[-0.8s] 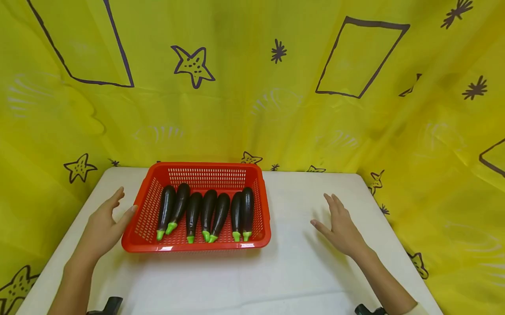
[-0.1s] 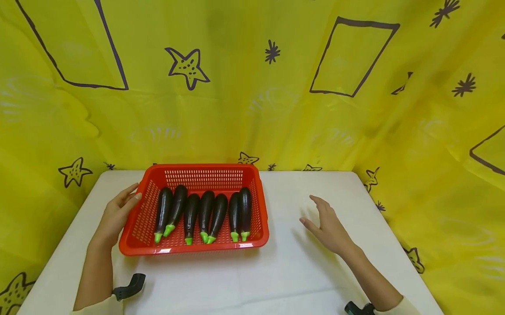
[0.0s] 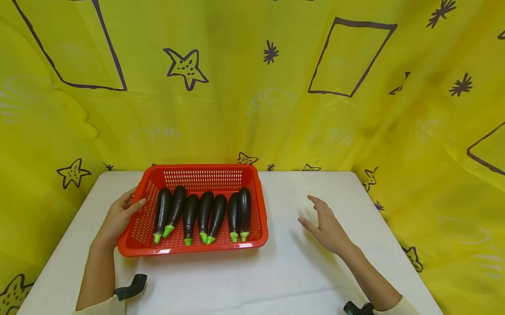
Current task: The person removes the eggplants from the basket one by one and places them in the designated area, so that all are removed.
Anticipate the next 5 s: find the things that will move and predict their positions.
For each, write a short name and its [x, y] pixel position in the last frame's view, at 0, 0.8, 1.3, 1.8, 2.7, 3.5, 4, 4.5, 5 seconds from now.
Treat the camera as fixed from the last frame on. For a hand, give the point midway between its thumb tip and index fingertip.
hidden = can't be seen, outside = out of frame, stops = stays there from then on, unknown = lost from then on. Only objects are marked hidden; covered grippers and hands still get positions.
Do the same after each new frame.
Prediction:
dark purple eggplant: [234, 215] [234, 215] [234, 215] [234, 215] [234, 215] [234, 215] [234, 215] [234, 215] [223, 217]
right hand: [308, 208] [286, 200] [265, 196] [256, 193] [241, 192] [240, 189] [242, 192] [240, 193] [238, 198]

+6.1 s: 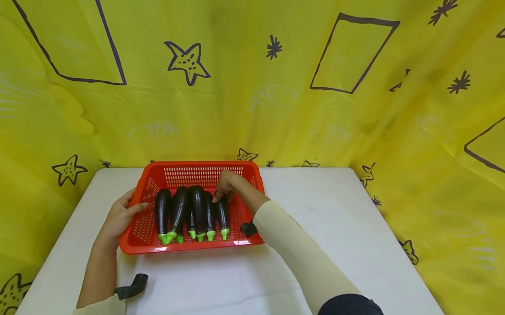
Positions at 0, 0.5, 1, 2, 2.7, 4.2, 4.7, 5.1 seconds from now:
dark purple eggplant: [223, 214] [220, 215] [215, 211] [217, 208] [218, 206] [223, 199] [223, 196] [225, 192]
dark purple eggplant: [210, 215] [209, 215] [209, 210] [214, 208] [224, 224] stops
right hand: [218, 199] [216, 197] [217, 194] [217, 197] [216, 196] [223, 189] [223, 185] [226, 179]

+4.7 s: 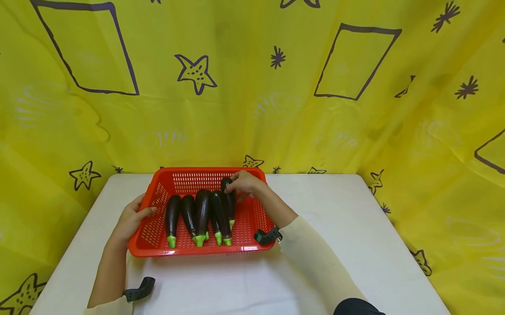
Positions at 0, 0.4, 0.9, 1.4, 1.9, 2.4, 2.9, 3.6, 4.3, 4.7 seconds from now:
dark purple eggplant: [229, 200] [231, 197] [237, 199] [237, 204] [237, 204] [242, 203] [246, 201] [257, 195] [283, 192] [286, 200]
right hand: [229, 190] [232, 184] [238, 187] [239, 191] [240, 190] [244, 186] [248, 184] [260, 178] [287, 177] [289, 186]

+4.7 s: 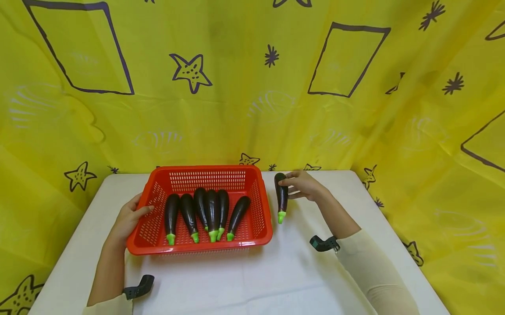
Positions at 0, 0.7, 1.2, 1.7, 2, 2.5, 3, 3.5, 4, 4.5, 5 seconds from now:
dark purple eggplant: [282, 196] [277, 201] [278, 200] [279, 201] [279, 201] [271, 205] stops
right hand: [285, 182] [281, 190] [282, 192] [283, 191] [284, 192] [287, 185] [286, 175] [270, 169] [248, 176] [238, 183] [236, 197]

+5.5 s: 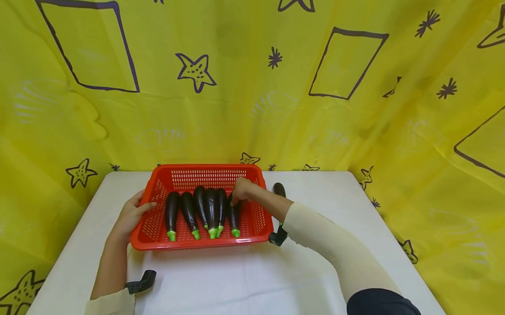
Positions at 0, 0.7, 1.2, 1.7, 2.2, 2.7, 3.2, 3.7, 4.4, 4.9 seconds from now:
dark purple eggplant: [234, 214] [225, 209] [225, 202] [224, 204] [224, 207] [218, 212] [219, 213] [220, 214] [223, 212] [226, 209]
right hand: [236, 202] [228, 195] [228, 188] [226, 189] [227, 193] [221, 196] [224, 197] [225, 198] [225, 196] [227, 194]

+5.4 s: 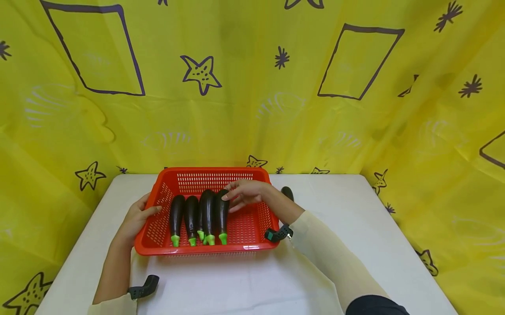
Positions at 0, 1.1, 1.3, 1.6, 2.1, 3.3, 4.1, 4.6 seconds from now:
dark purple eggplant: [222, 214] [224, 211] [224, 208] [225, 205] [230, 200] [251, 193] [274, 188] [291, 193]
right hand: [228, 196] [229, 192] [229, 190] [230, 186] [233, 180] [256, 174] [280, 169] [298, 174]

